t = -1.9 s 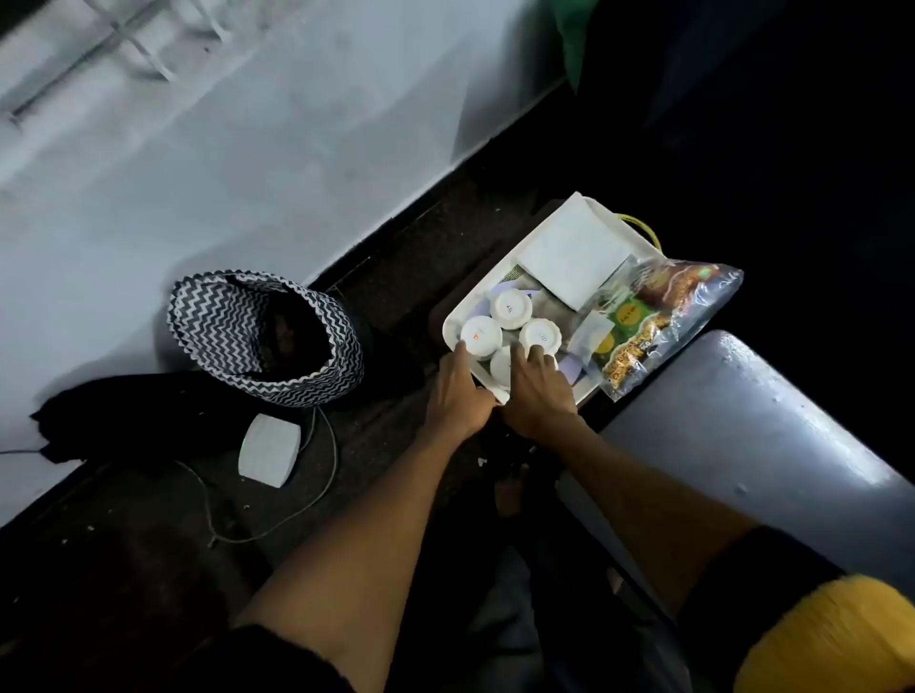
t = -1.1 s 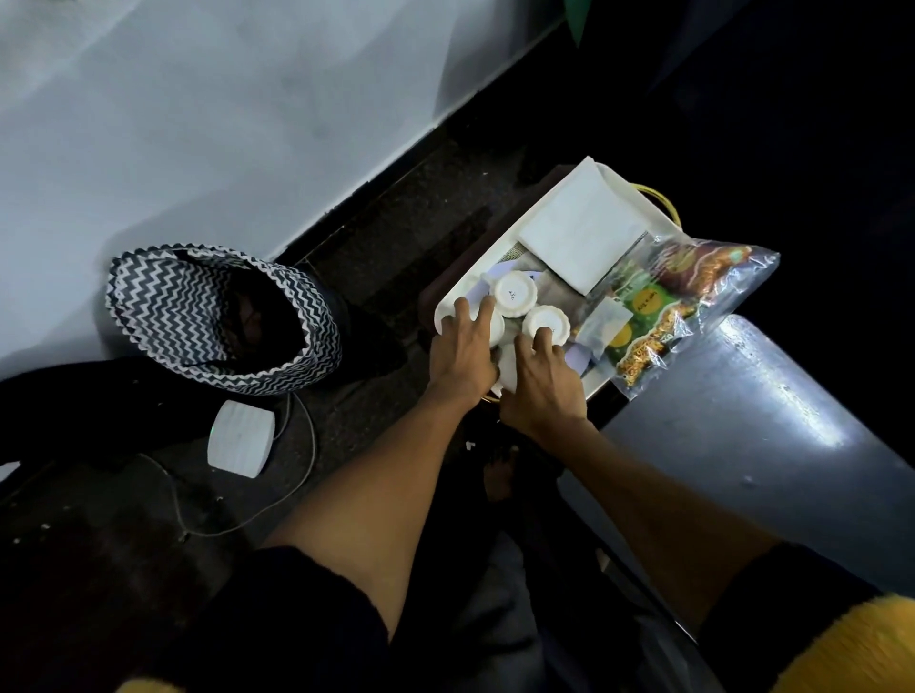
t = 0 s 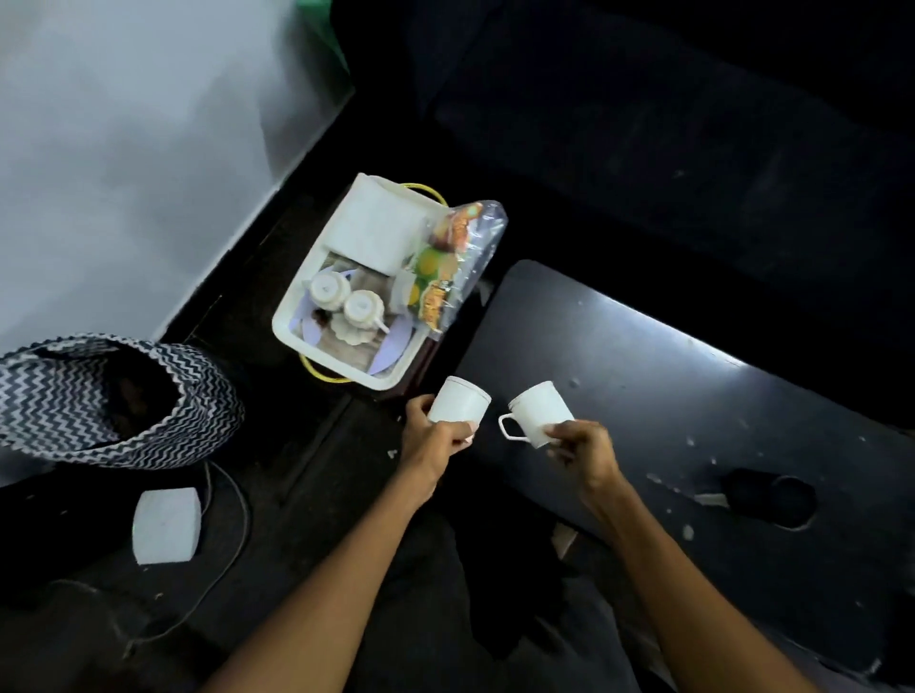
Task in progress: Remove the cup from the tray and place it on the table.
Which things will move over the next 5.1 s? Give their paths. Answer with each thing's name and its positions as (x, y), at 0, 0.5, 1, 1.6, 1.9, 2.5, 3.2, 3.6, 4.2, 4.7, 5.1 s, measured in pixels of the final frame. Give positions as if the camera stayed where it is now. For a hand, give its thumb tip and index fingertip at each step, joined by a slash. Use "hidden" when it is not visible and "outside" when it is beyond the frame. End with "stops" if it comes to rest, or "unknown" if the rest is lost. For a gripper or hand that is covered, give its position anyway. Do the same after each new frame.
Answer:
plain white cup: (459, 406) (624, 482) (620, 471) (598, 459) (599, 462) (603, 462) (598, 457) stops
plain white cup: (540, 413) (706, 501) (670, 497) (637, 484) (637, 486) (642, 482) stops
left hand: (472, 430)/(444, 406) (649, 518)/(620, 470) (633, 508)/(612, 456) (609, 487)/(594, 443) (608, 490)/(589, 441) (596, 483)/(601, 439) (609, 479)/(585, 434) (605, 481)/(586, 438) (604, 485)/(583, 430) (568, 439)/(549, 382) (458, 400)/(434, 346)
right hand: (544, 432)/(548, 433) (709, 542)/(696, 481) (659, 517)/(676, 483) (649, 510)/(641, 462) (643, 516)/(644, 467) (622, 484)/(660, 473) (627, 499)/(647, 456) (629, 500)/(650, 457) (623, 496)/(652, 458) (578, 445)/(594, 392) (466, 402)/(474, 346)

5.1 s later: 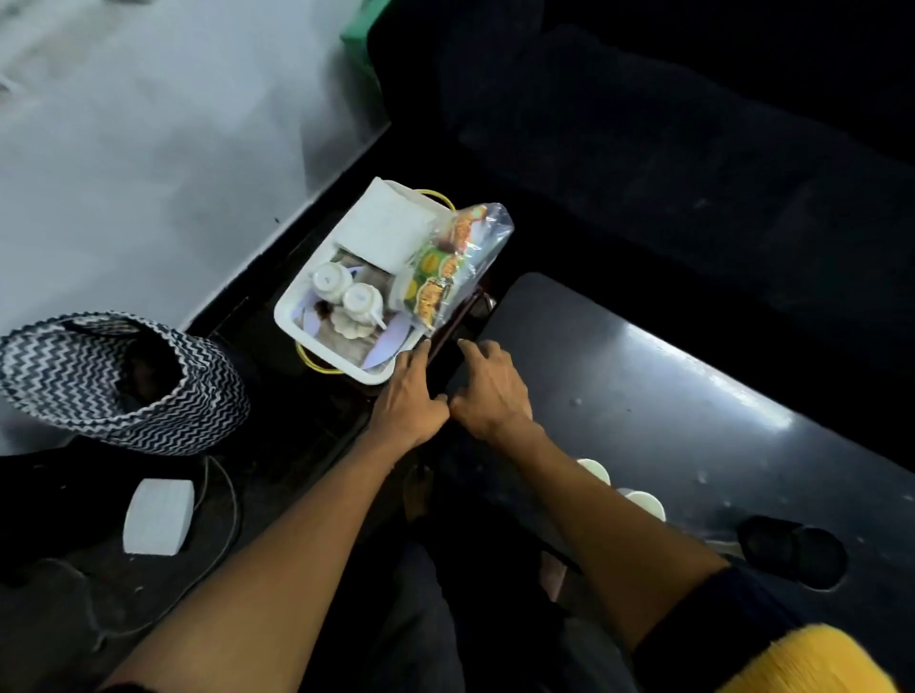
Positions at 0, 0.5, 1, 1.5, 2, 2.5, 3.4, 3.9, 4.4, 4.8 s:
white cup with gold pattern: (332, 281) (332, 281) (332, 275) (334, 283) (350, 297) (504, 355) (610, 422) (619, 427) (613, 432) (614, 433)
white cup with gold pattern: (363, 302) (363, 302) (352, 299) (352, 300) (382, 306) (563, 374) (685, 464) (679, 462) (667, 459) (670, 462)
left hand: (443, 396)/(425, 339) (352, 359)/(336, 313) (332, 313)/(337, 258) (339, 301)/(337, 265) (363, 300)/(333, 296) (511, 353)/(506, 359) (613, 457)/(606, 411) (618, 459)/(610, 415) (613, 461)/(606, 411) (612, 460)/(607, 420)
right hand: (449, 396)/(465, 341) (352, 351)/(369, 311) (340, 324)/(360, 273) (340, 318)/(359, 287) (369, 320)/(401, 295) (547, 387)/(578, 352) (660, 476)/(686, 458) (650, 470)/(690, 461) (633, 470)/(675, 456) (643, 470)/(675, 459)

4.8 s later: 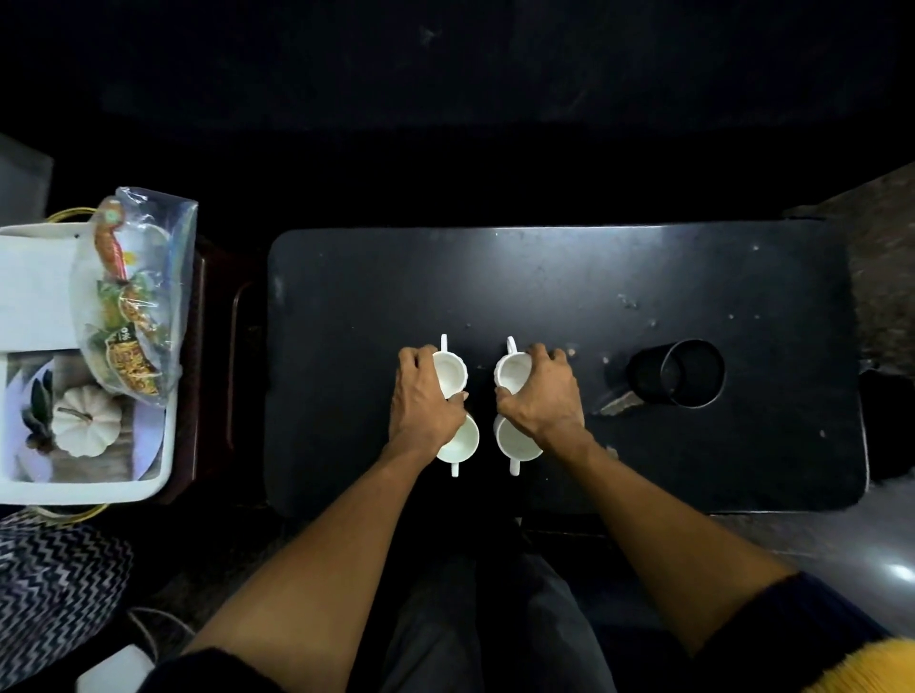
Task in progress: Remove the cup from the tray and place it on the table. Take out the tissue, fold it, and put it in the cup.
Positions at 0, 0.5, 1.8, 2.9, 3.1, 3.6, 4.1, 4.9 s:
white tissue: (34, 293) (34, 293) (34, 293) (34, 293) (34, 293) (29, 300) (4, 302) outside
left hand: (467, 398)/(438, 360) (470, 399)/(443, 362) (323, 366)/(275, 316) (58, 380)/(25, 338) (49, 382)/(26, 342) (37, 391)/(33, 352) (50, 390)/(45, 351) outside
right hand: (497, 393)/(527, 356) (495, 385)/(531, 356) (316, 349)/(326, 288) outside/(33, 299) (8, 305)/(23, 254) (30, 293)/(46, 233) (7, 292)/(14, 254) outside

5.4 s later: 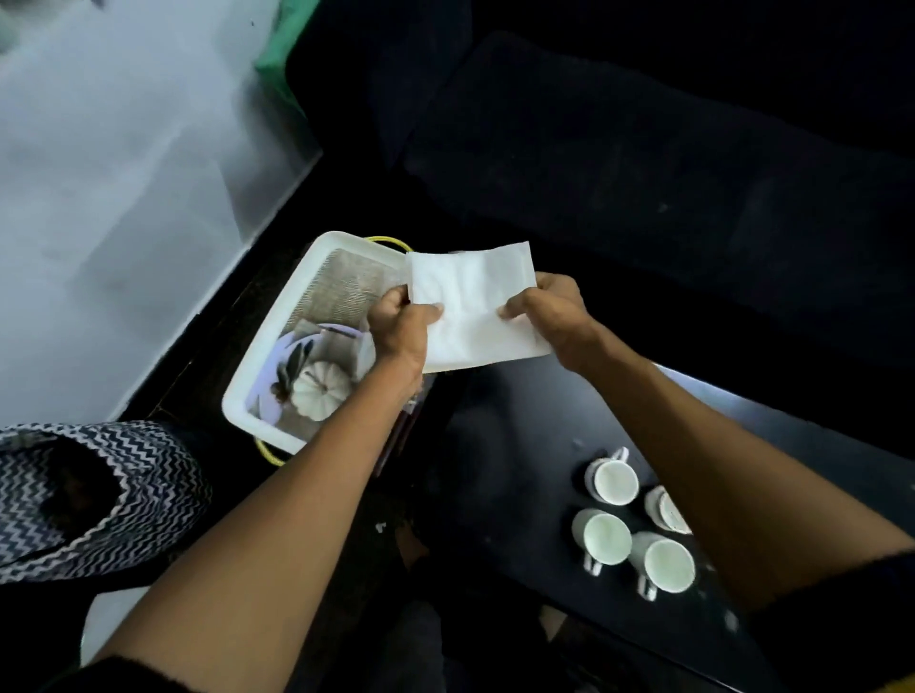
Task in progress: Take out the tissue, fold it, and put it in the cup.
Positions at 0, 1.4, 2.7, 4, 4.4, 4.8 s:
white tissue: (475, 307) (778, 467) outside outside outside outside
left hand: (441, 313)/(437, 293) (746, 464)/(736, 441) outside (880, 612)/(873, 578) (883, 609)/(859, 569) (864, 568)/(851, 559)
right hand: (506, 315)/(501, 303) (795, 473)/(799, 460) outside outside outside outside

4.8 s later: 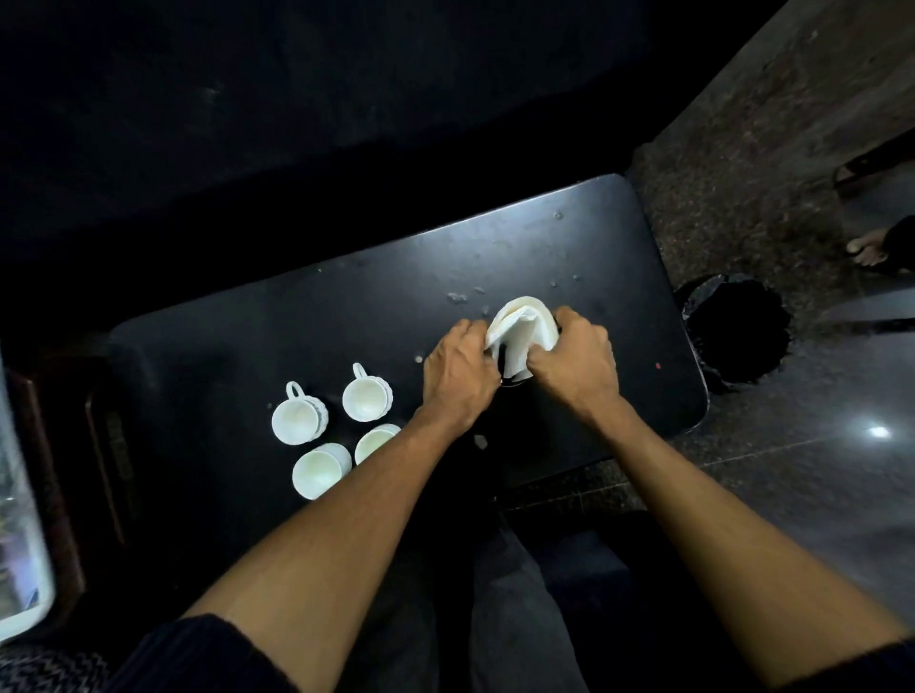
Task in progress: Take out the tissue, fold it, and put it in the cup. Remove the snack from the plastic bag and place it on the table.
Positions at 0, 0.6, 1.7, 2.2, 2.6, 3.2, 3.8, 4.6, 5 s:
white tissue: (520, 333) (518, 347) (512, 348) (457, 372) (450, 378) (457, 375) (464, 372) stops
black mesh cup: (512, 363) (511, 366) (507, 367) (449, 389) (442, 393) hidden hidden (426, 380) (426, 380)
left hand: (490, 347)/(484, 344) (495, 353)/(474, 337) (494, 369)/(480, 355) (436, 393)/(428, 375) (430, 397)/(419, 374) (378, 383)/(360, 358) (103, 481)/(71, 449) outside outside
right hand: (533, 352)/(545, 337) (526, 362)/(544, 356) (521, 360)/(526, 345) (463, 390)/(469, 386) (448, 396)/(462, 386) (382, 378)/(382, 328) (51, 473)/(55, 422) outside outside

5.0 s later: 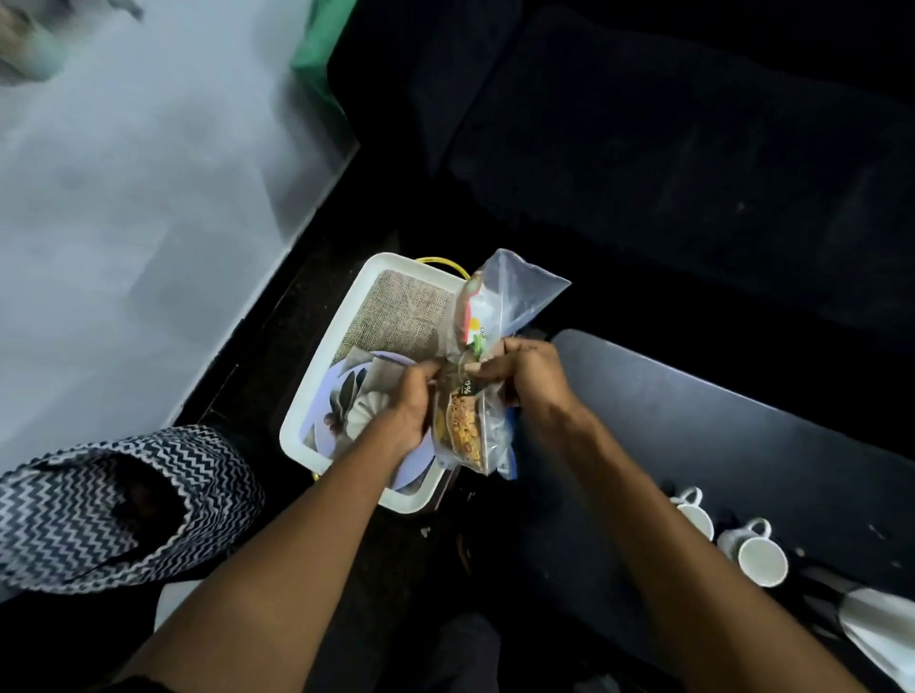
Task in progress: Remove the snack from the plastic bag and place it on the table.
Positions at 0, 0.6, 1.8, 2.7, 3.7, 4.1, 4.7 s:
clear zip bag of snacks: (486, 364) (563, 376) (569, 423) (583, 435) (588, 468) (584, 466) (589, 441)
left hand: (447, 365)/(467, 375) (523, 394)/(536, 398) (548, 440)/(544, 445) (610, 423)/(600, 453) (619, 450)/(617, 459) (598, 413)/(591, 425) (576, 416)/(573, 402)
right hand: (469, 377)/(478, 371) (609, 397)/(591, 398) (613, 447)/(619, 450) (624, 461)/(634, 457) (616, 394)/(630, 426) (617, 387)/(612, 431) (615, 404)/(624, 438)

